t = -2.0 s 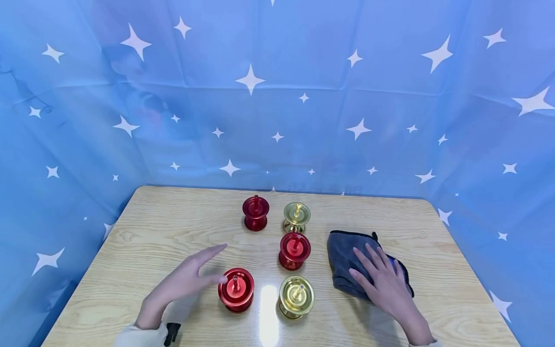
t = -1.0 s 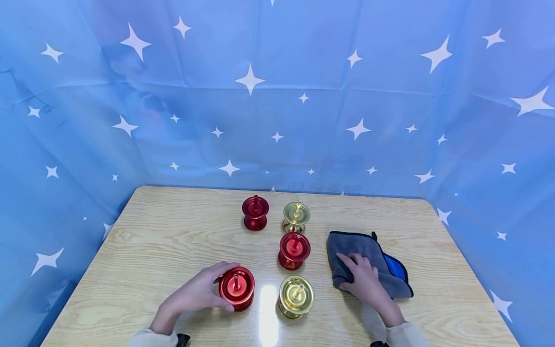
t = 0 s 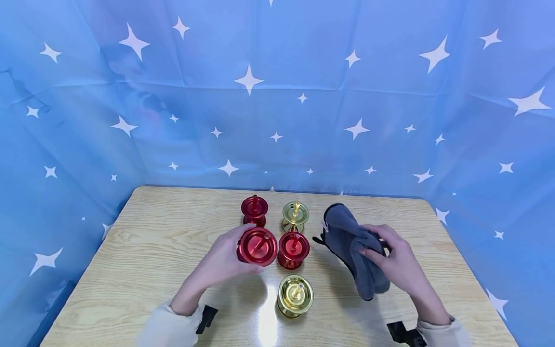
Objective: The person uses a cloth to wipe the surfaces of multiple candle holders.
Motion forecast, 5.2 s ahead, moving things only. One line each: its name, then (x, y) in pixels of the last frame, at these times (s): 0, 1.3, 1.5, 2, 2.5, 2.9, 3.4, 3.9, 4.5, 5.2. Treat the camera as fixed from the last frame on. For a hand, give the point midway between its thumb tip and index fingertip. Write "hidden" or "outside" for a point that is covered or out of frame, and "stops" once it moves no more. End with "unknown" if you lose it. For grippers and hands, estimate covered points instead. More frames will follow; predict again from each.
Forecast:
red metal candle holder: (257, 248) (290, 247) (290, 248) (289, 246) (278, 243) (284, 242) (285, 243) (286, 243) (290, 227) (284, 236)
gray cleaning cloth: (356, 249) (314, 259) (313, 260) (317, 258) (331, 252) (318, 256) (316, 259) (319, 260) (333, 238) (311, 253)
left hand: (268, 247) (305, 246) (306, 247) (308, 247) (300, 242) (303, 241) (304, 239) (305, 239) (300, 225) (303, 233)
right hand: (367, 239) (311, 248) (309, 250) (312, 246) (333, 238) (311, 245) (307, 248) (313, 248) (341, 221) (312, 244)

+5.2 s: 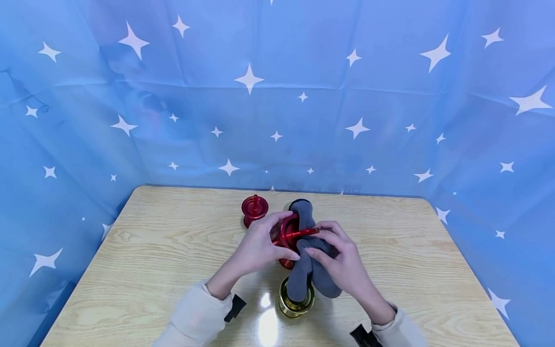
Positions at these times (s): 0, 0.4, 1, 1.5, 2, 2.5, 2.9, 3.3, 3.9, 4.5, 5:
red metal candle holder: (285, 236) (286, 237) (286, 238) (282, 233) (288, 228) (294, 226) (291, 233) (292, 230) (292, 230) (295, 241) (291, 239)
left hand: (303, 233) (306, 235) (306, 236) (301, 230) (301, 223) (298, 220) (300, 224) (297, 220) (294, 220) (299, 224) (297, 225)
right hand: (313, 244) (315, 237) (316, 230) (312, 234) (318, 225) (319, 228) (318, 231) (320, 224) (315, 234) (317, 230) (316, 239)

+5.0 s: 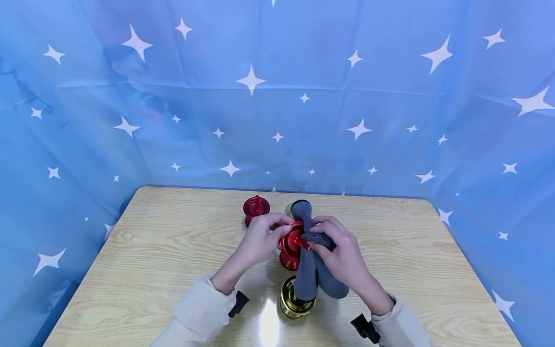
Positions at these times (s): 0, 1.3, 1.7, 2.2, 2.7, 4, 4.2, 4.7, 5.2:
red metal candle holder: (292, 240) (295, 242) (292, 238) (294, 243) (297, 235) (286, 226) (286, 222) (297, 218) (293, 228)
gray cleaning cloth: (317, 253) (316, 247) (315, 254) (316, 248) (318, 252) (324, 243) (319, 246) (316, 247) (315, 252)
left hand: (299, 226) (299, 232) (293, 228) (301, 227) (300, 228) (277, 216) (278, 209) (295, 212) (298, 221)
right hand: (317, 239) (315, 236) (318, 235) (315, 235) (322, 226) (333, 224) (325, 230) (324, 226) (321, 230)

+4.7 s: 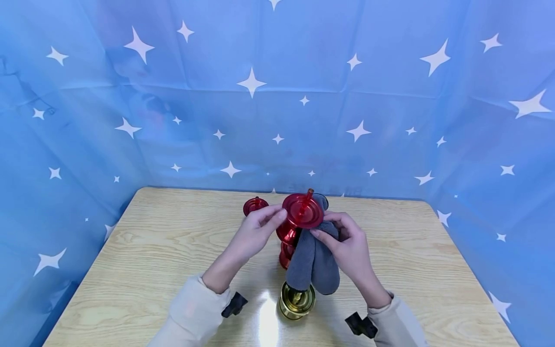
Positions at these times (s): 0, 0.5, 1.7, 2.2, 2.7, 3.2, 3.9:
red metal candle holder: (297, 219) (293, 229) (295, 233) (300, 231) stops
gray cleaning cloth: (316, 248) (315, 253) (321, 253) (325, 254) (323, 256) stops
left hand: (295, 212) (298, 222) (303, 237) (303, 237) (301, 238) (306, 236) (300, 234)

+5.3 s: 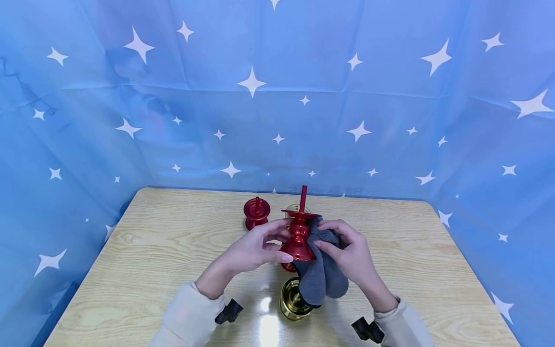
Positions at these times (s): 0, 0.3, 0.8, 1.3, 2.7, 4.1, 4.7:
red metal candle holder: (299, 234) (295, 234) (302, 236) (294, 234) (269, 248) (235, 294) (235, 294)
gray cleaning cloth: (323, 259) (319, 256) (323, 262) (318, 257) (348, 245) (366, 263) (364, 264)
left hand: (300, 237) (301, 236) (305, 240) (300, 237) (272, 239) (237, 279) (273, 249)
right hand: (324, 237) (322, 237) (327, 238) (319, 240) (361, 226) (376, 239) (372, 241)

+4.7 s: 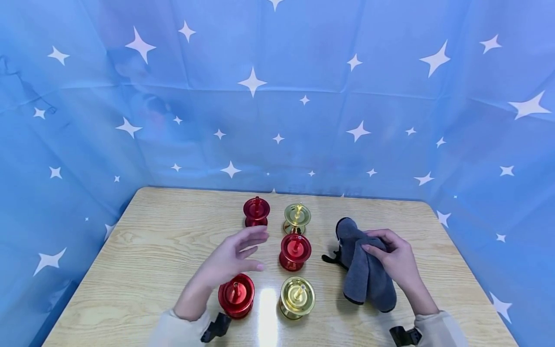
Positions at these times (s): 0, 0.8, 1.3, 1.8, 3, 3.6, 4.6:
gold metal candle holder: (297, 299) (298, 299) (301, 295) (309, 254) (297, 258) stops
gray cleaning cloth: (363, 263) (362, 266) (362, 265) (363, 246) (322, 271) (327, 272) (329, 270)
left hand: (273, 247) (307, 295) (310, 296) (319, 254) (312, 256) (315, 254) (315, 251)
right hand: (371, 240) (368, 242) (370, 242) (377, 229) (317, 253) (321, 249) (322, 254)

